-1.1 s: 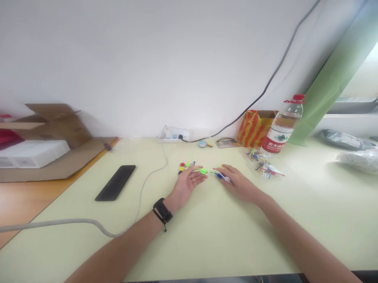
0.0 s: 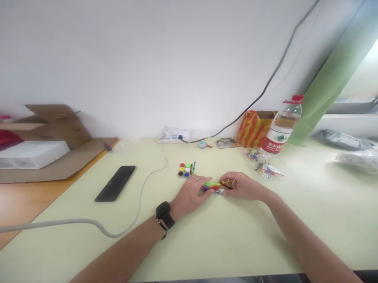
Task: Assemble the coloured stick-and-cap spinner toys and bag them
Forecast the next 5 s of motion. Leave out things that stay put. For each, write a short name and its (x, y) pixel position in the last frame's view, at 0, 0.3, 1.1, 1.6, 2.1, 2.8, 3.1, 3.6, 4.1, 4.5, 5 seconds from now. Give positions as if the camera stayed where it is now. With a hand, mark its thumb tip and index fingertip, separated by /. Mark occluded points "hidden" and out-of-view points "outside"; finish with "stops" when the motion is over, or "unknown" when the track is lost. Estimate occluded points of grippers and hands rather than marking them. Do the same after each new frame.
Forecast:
bunch of coloured spinner toys: (219, 188) (218, 187) (218, 186) (217, 186) (217, 184) (218, 183) (218, 185) (221, 185) (220, 183) stops
left hand: (213, 191)/(214, 180) (207, 185)/(216, 181) (212, 191)/(216, 187) (213, 192)/(216, 186) (212, 190)/(216, 188) (212, 192)/(215, 183) (214, 195)/(218, 184) (218, 203)/(222, 184) (215, 191)/(221, 182) (223, 177)/(227, 166) (209, 150)/(208, 144)
right hand: (224, 193)/(220, 185) (224, 186)/(222, 186) (228, 186)/(228, 184) (228, 184)/(228, 186) (227, 184)/(227, 186) (227, 187)/(227, 186) (226, 189)/(224, 190) (227, 192)/(221, 175) (223, 186)/(221, 178) (221, 173)/(217, 166) (219, 149)/(217, 148)

